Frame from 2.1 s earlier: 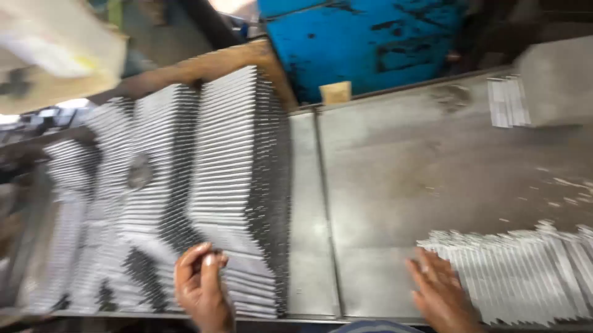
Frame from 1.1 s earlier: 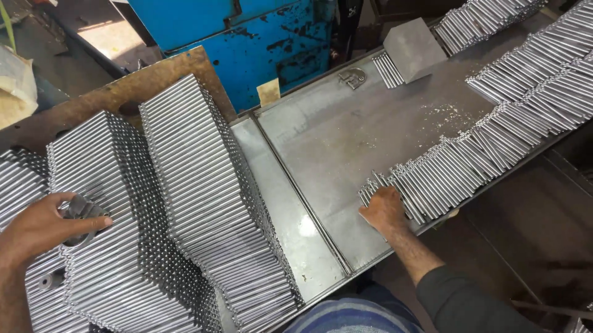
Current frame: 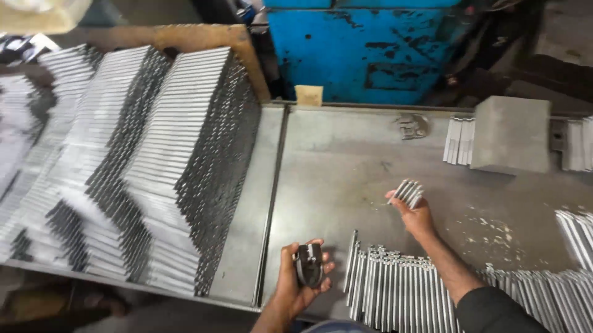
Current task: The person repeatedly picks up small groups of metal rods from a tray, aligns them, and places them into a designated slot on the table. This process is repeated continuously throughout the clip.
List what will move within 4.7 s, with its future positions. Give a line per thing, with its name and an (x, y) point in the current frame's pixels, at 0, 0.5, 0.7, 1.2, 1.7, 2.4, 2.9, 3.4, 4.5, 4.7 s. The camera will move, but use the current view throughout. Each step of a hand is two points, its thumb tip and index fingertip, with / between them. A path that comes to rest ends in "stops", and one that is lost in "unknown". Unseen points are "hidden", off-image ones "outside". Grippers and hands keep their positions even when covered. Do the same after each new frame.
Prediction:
U-shaped metal gauge: (309, 265) (290, 258) (284, 255) (293, 275) (278, 246) (278, 235) (276, 231) (280, 233) (273, 234) (257, 235)
bunch of steel rods: (407, 195) (310, 235) (308, 231) (301, 209) (301, 226) (296, 218) (295, 214) (297, 212) stops
left hand: (296, 243)/(320, 243) (286, 229)/(299, 241) (283, 231)/(294, 237) (297, 241)/(311, 258) (276, 224)/(287, 231) (274, 212)/(285, 218) (273, 210)/(284, 215) (274, 206)/(286, 217) (268, 207)/(281, 217) (252, 218)/(274, 223)
right hand: (394, 197)/(389, 194) (317, 241)/(317, 236) (307, 247)/(307, 252) (310, 216)/(308, 211) (299, 242)/(298, 244) (296, 226)/(294, 227) (288, 223)/(287, 224) (289, 225)/(293, 230) (297, 217)/(289, 217) (302, 224)/(298, 197)

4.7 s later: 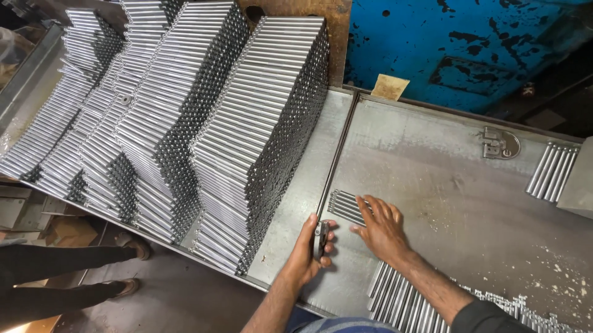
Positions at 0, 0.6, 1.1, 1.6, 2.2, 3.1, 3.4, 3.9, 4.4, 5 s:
U-shaped metal gauge: (322, 239) (310, 254) (301, 265) (303, 273) (298, 274) (296, 272) (292, 266) (338, 275) (328, 283) (329, 273)
bunch of steel rods: (352, 209) (384, 113) stops
bunch of steel rods: hidden hidden (384, 284) (384, 284) (385, 279) (401, 277) (451, 221) (385, 217) (358, 245) (358, 244)
right hand: (356, 227)/(358, 199) (385, 122)/(383, 105) (394, 131)/(404, 110) (362, 283)/(376, 255) (358, 275)/(405, 271) (395, 266)/(392, 262) (451, 219)/(449, 214) (397, 237)/(394, 235) (357, 267)/(350, 263) (354, 269)/(349, 265)

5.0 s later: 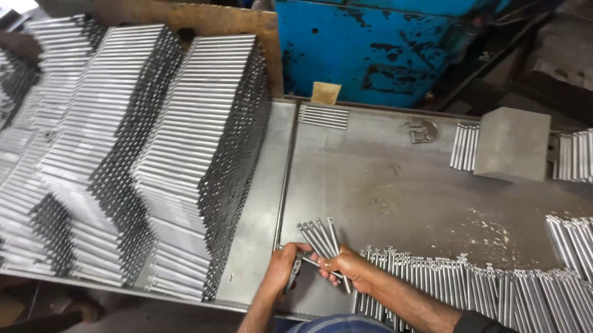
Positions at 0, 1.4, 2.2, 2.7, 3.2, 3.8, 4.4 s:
U-shaped metal gauge: (295, 270) (335, 266) (302, 266) (295, 274) (302, 268) (302, 266) (304, 263)
bunch of steel rods: (321, 240) (356, 235) (314, 243) (317, 246) (313, 246) (319, 242) (321, 236)
single steel rod: (340, 257) (487, 204) stops
left hand: (293, 244)/(312, 248) (330, 236)/(344, 248) (299, 235)/(306, 245) (291, 246)/(304, 257) (298, 250)/(307, 253) (297, 245)/(302, 252) (298, 246)/(310, 248)
right hand: (318, 262)/(314, 260) (382, 243)/(373, 240) (318, 252)/(314, 248) (326, 257)/(324, 257) (312, 263)/(310, 265) (314, 261)/(314, 271) (314, 261)/(307, 264)

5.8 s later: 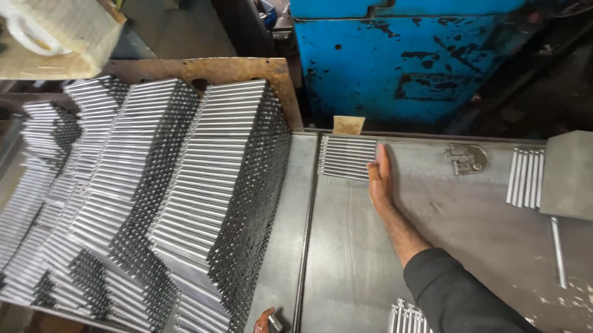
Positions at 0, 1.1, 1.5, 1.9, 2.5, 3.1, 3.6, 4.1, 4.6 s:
U-shaped metal gauge: hidden (270, 332) outside outside outside outside outside outside outside
single steel rod: (559, 252) (439, 170) (438, 175) stops
bunch of steel rods: hidden hidden hidden outside outside outside (491, 275) (349, 310) (338, 325)
right hand: (372, 166)/(383, 147) (439, 189)/(437, 169) (471, 329)/(482, 304) outside outside (469, 315)/(473, 332) (485, 268)/(483, 261) (362, 323)/(359, 308) outside

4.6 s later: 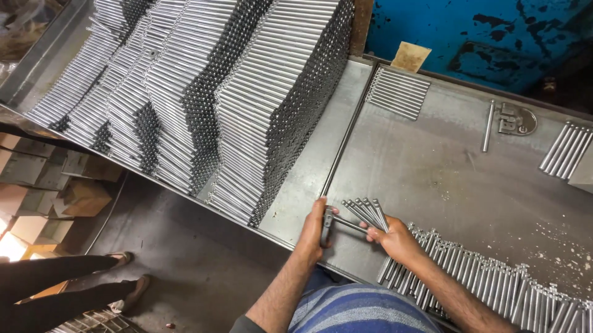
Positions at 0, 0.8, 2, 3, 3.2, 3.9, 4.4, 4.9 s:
U-shaped metal gauge: (327, 226) (327, 225) (330, 216) (335, 213) (338, 219) (300, 207) (295, 215) (296, 213)
bunch of steel rods: (365, 215) (356, 193) (355, 192) (359, 194) (358, 195) (353, 190) (385, 115) (387, 124)
left hand: (326, 198)/(339, 213) (326, 195)/(335, 211) (331, 188)/(337, 201) (335, 183)/(341, 200) (335, 198)/(340, 212) (311, 204)/(309, 190) (308, 221)/(290, 193) (309, 220)/(293, 191)
right hand: (368, 229)/(365, 230) (365, 204)/(364, 200) (361, 198)/(357, 192) (351, 210)/(343, 198) (350, 215)/(358, 225) (358, 208)/(357, 185) (386, 130)/(382, 108) (434, 146)/(445, 134)

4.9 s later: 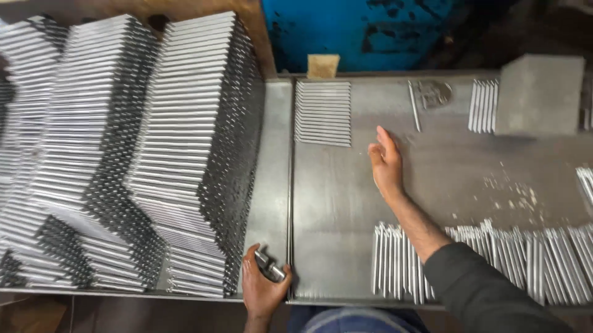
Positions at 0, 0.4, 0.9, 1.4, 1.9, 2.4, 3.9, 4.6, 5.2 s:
U-shaped metal gauge: (270, 265) (272, 269) (267, 272) (268, 273) (358, 267) (373, 254) (283, 277) (301, 270) (304, 262)
bunch of steel rods: (387, 261) (387, 261) (362, 253) (368, 249) (444, 190) (430, 161) (317, 216) (315, 219) (312, 214)
left hand: (285, 266)/(258, 243) (289, 274)/(266, 246) (282, 280)/(259, 252) (284, 283)/(257, 252) (377, 278)/(362, 254) (395, 259)/(379, 237) (265, 249)/(290, 258) (286, 241)/(305, 251) (291, 234)/(306, 242)
right hand: (374, 146)/(379, 129) (370, 260)/(408, 242) (345, 257)/(372, 246) (356, 253)/(366, 255) (443, 181)/(440, 171) (418, 170)/(413, 160) (333, 226)/(324, 216) (328, 227)/(319, 219) (323, 222)/(318, 214)

